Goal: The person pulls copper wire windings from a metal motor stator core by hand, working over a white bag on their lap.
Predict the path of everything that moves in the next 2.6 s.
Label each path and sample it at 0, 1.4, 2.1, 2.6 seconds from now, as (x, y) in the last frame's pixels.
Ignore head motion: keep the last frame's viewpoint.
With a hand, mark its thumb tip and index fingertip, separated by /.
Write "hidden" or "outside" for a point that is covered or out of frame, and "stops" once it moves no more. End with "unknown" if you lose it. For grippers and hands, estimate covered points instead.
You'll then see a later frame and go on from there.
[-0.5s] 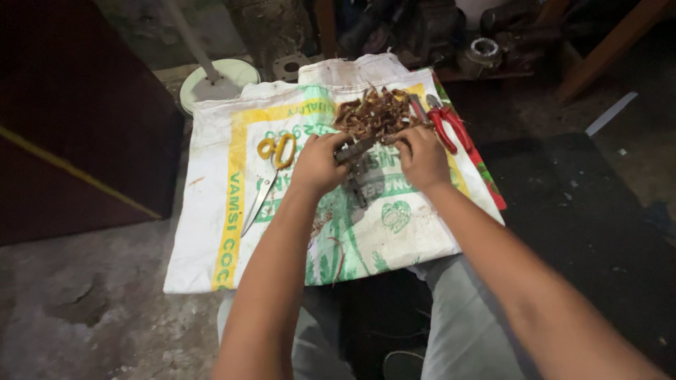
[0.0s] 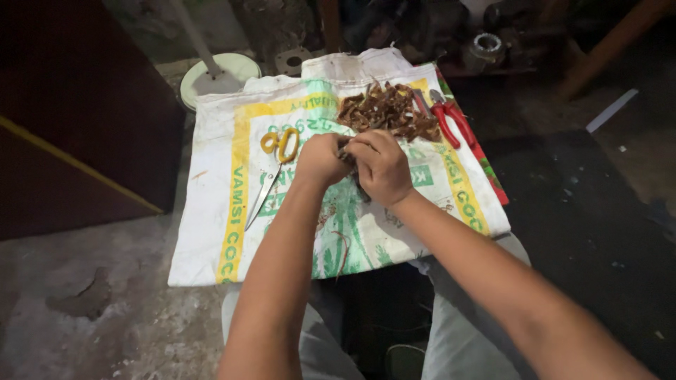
dark metal stator core: (346, 151) (359, 145) stops
right hand: (363, 154)/(355, 149) (371, 129)/(366, 125) (363, 123)/(365, 129) (366, 117)/(367, 125)

